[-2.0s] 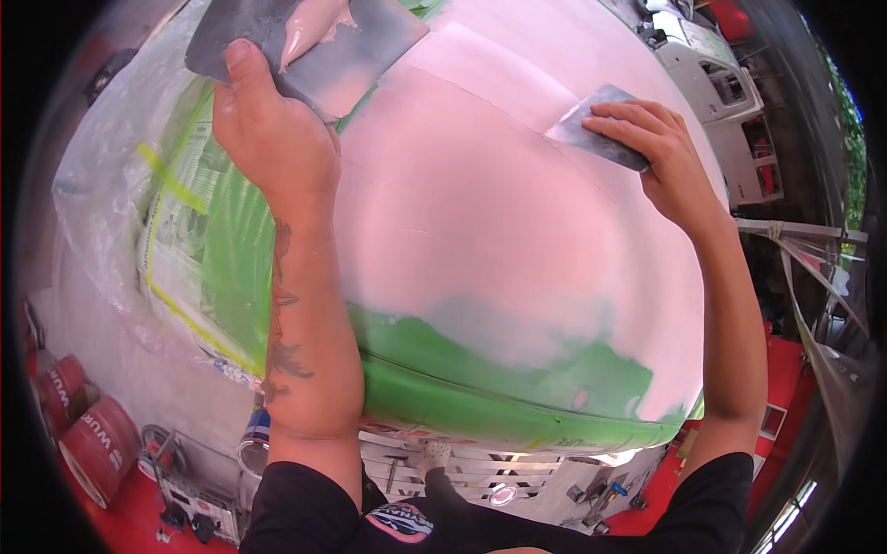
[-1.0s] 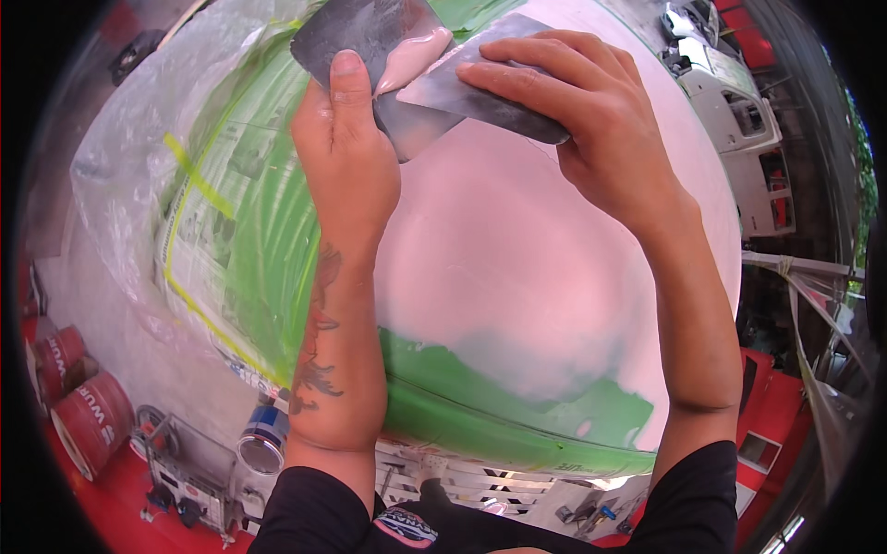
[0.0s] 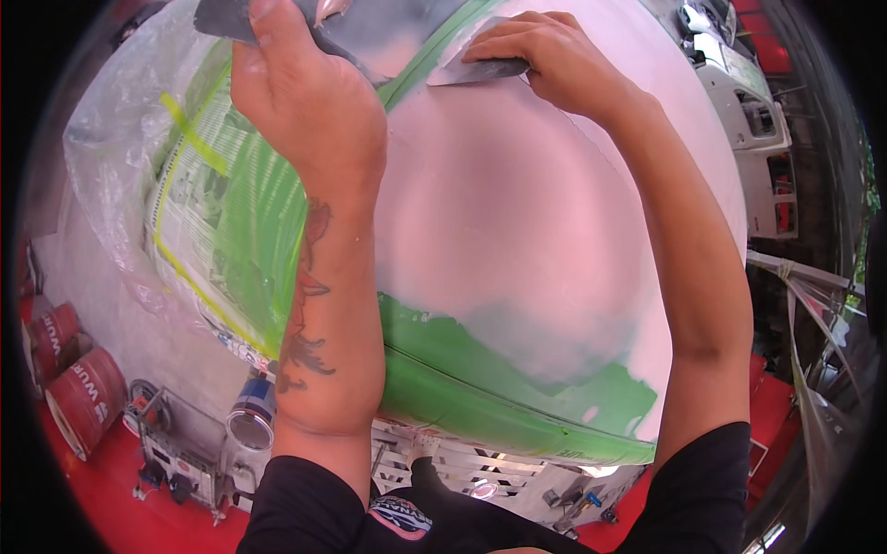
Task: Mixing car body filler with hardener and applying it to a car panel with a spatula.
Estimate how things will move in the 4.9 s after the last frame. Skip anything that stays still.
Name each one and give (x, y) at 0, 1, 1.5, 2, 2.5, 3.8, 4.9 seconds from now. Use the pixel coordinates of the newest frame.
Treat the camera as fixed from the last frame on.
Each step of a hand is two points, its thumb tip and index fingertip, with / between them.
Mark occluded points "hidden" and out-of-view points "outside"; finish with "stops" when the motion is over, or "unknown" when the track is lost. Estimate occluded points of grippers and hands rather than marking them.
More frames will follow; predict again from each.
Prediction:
wide metal filler plate: (340, 17) (366, 44) (368, 45) (355, 37) (344, 28) outside (541, 61)
small metal spreader: (478, 55) (472, 47) (464, 53) (508, 77) (568, 132) (668, 262) (675, 103)
left hand: (244, 14)/(292, 21) (252, 0)/outside (259, 8)/outside (238, 1)/outside (258, 9)/(291, 12) (301, 44)/outside outside
right hand: (553, 57)/(474, 45) (529, 47)/(470, 39) (522, 48)/(468, 45) (573, 98)/(510, 82) (626, 155)/(559, 135) (690, 289)/(657, 267) (687, 107)/(665, 50)

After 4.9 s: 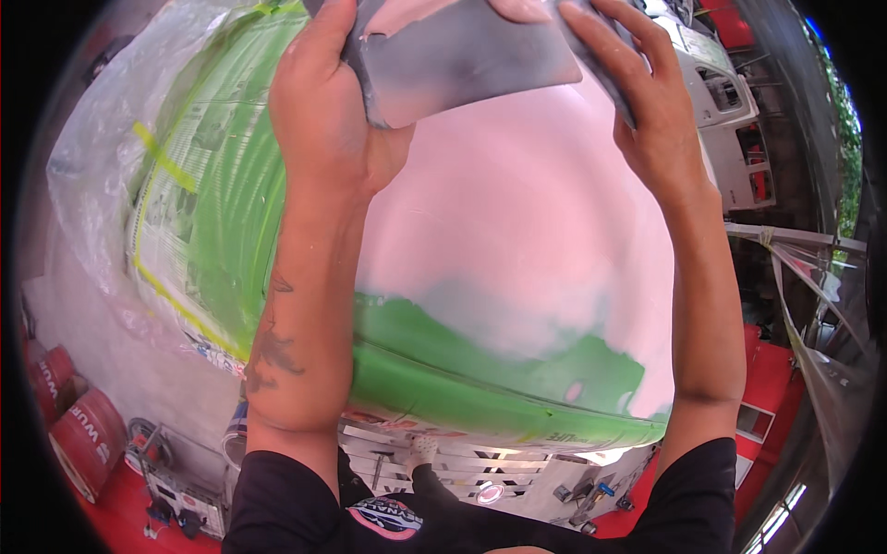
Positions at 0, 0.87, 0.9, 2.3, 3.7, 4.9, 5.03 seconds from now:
wide metal filler plate: (450, 42) (295, 25) (295, 26) (294, 16) (280, 74) (278, 85) (278, 86)
small metal spreader: (593, 58) (464, 21) (459, 18) (655, 196) (385, 94) (476, 158) (496, 171)
left hand: outside (212, 26)/(252, 18) (214, 27)/(253, 17) (222, 25)/(237, 24) (189, 36)/outside (202, 22)/outside (206, 20)/outside
right hand: (611, 63)/(568, 9) (516, 29)/(468, 11) (506, 26)/(462, 10) (678, 222)/(645, 198) (418, 95)/(378, 87) (539, 163)/(457, 158) (553, 181)/(474, 174)

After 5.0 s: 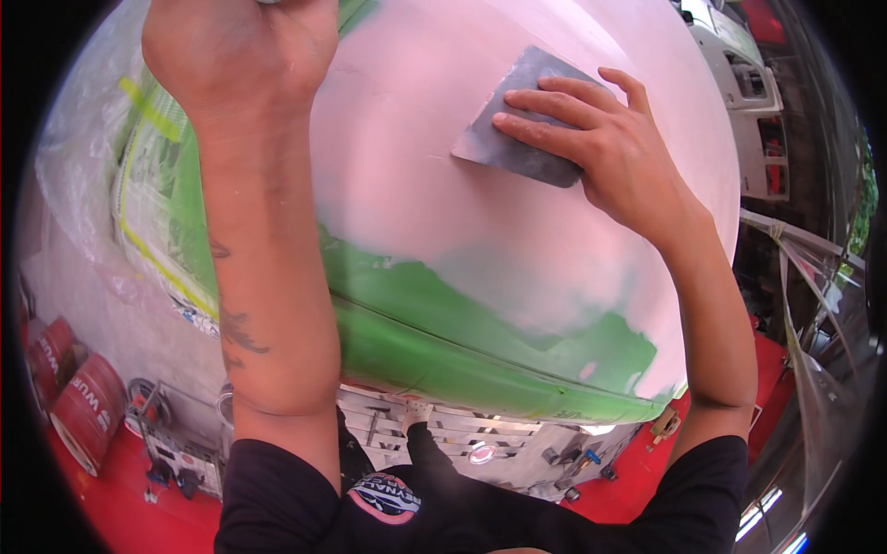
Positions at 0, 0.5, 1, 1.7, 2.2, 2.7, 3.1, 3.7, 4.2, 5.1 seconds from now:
wide metal filler plate: (268, 3) outside outside outside outside (544, 514) (628, 501) (694, 325) (676, 111) outside
small metal spreader: (529, 119) (597, 187) (649, 247) (722, 299) (639, 498) (583, 521) outside (619, 485) (737, 281) outside
right hand: (592, 139)/(504, 119) (639, 218)/(574, 191) (671, 277)/(631, 251) (714, 327)/(722, 290) (639, 511)/(650, 489) (571, 530)/(568, 523) outside (604, 492)/(628, 472) (723, 308)/(738, 270) outside

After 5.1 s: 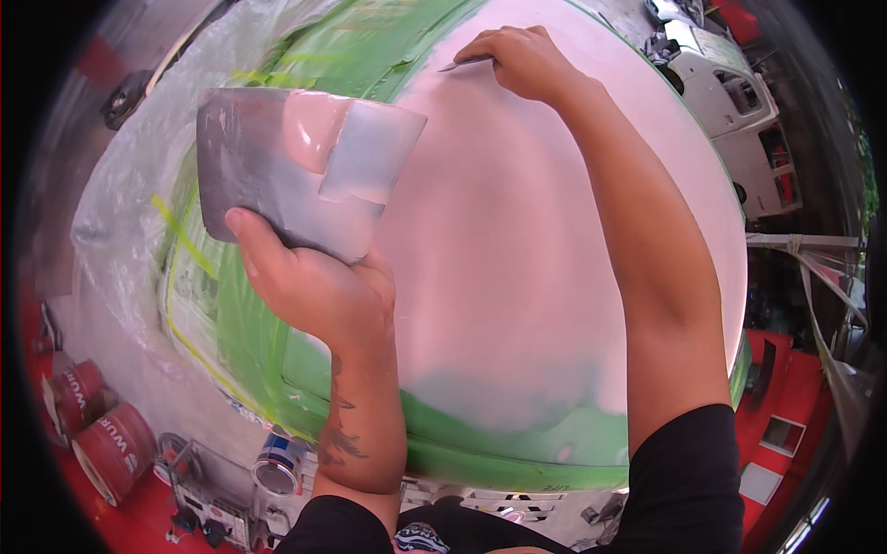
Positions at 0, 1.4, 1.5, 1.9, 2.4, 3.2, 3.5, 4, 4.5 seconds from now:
wide metal filler plate: (298, 166) (279, 179) (283, 178) (285, 176) (286, 173) (334, 162) (443, 157) (281, 168) (296, 162)
small metal spreader: (468, 62) (451, 57) (443, 60) (436, 69) (517, 91) (674, 224) (678, 193) (470, 79) (446, 95)
left hand: (221, 214)/(243, 167) (209, 228)/(230, 180) (210, 227)/(232, 177) (211, 224)/(234, 177) (216, 223)/(241, 175) (251, 194)/(279, 156) (350, 150)/(398, 119) (223, 212)/(245, 162) (222, 209)/(248, 159)
right hand: (514, 62)/(466, 60) (484, 48)/(444, 53) (476, 49)/(439, 55) (472, 56)/(435, 62) (557, 102)/(514, 106) (702, 248)/(666, 237) (672, 241)/(672, 193) (502, 78)/(464, 72) (485, 87)/(441, 92)

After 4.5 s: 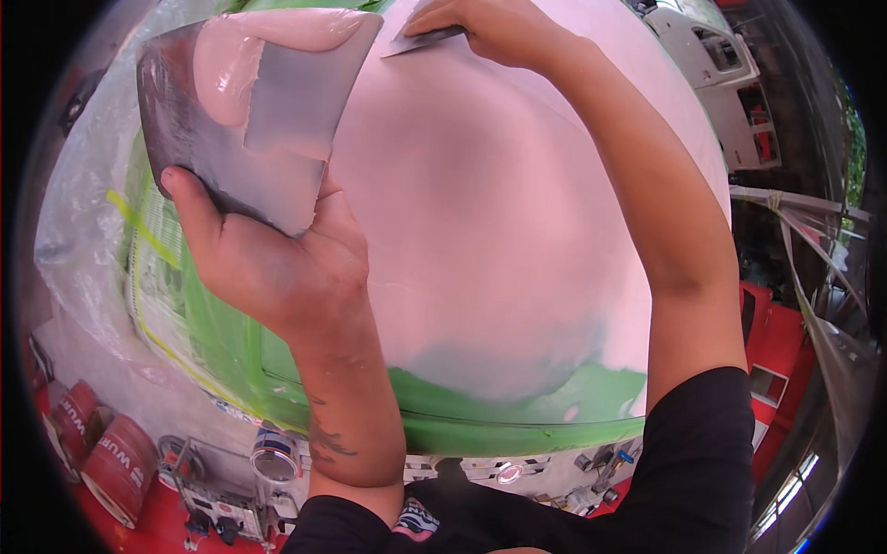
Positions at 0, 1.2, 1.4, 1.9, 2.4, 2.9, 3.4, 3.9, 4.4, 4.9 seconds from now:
wide metal filler plate: (249, 114) (251, 114) (254, 115) (257, 117) (263, 109) (284, 88) (464, 65) (576, 528) outside outside
small metal spreader: (423, 33) (612, 49) (611, 52) (608, 62) (605, 71) (703, 194) (649, 501) (617, 525) outside (619, 553)
left hand: (164, 187)/(191, 119) (171, 188)/(199, 117) (169, 183)/(200, 115) (168, 188)/(199, 117) (176, 176)/(213, 105) (202, 142)/(236, 79) (330, 67)/(387, 20) (574, 533)/(558, 520) outside outside
right hand: (468, 24)/(416, 31) (639, 56)/(599, 37) outside outside (636, 80)/(595, 79) (721, 211)/(691, 201) (653, 510)/(659, 493) (608, 536)/(615, 527) outside outside

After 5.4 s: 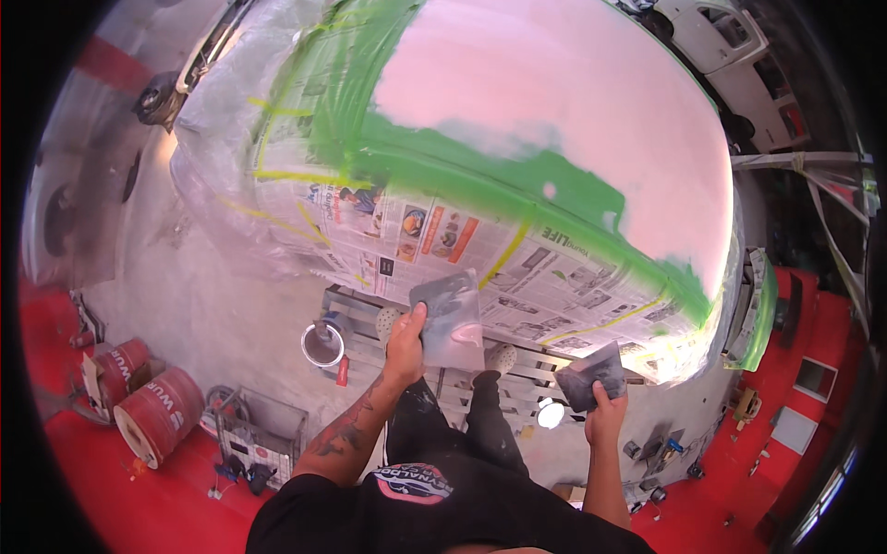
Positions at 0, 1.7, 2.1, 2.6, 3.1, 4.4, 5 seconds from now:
wide metal filler plate: (448, 321) (359, 189) (347, 174) (354, 141) (381, 263) (681, 227) (600, 67)
small metal spreader: (590, 377) (443, 215) (440, 212) (438, 198) (504, 358) (680, 256) (706, 191)
left hand: (419, 302)/(443, 305) (334, 176)/(351, 179) (329, 163)/(343, 167) (337, 135)/(355, 142) (361, 244)/(380, 245) (682, 224)/(674, 224) (589, 67)/(582, 51)
right hand: (594, 383)/(607, 365) (447, 224)/(446, 190) (441, 221)/(441, 189) (435, 199)/(439, 170) (511, 350)/(516, 346) (685, 274)/(680, 249) (715, 205)/(709, 185)

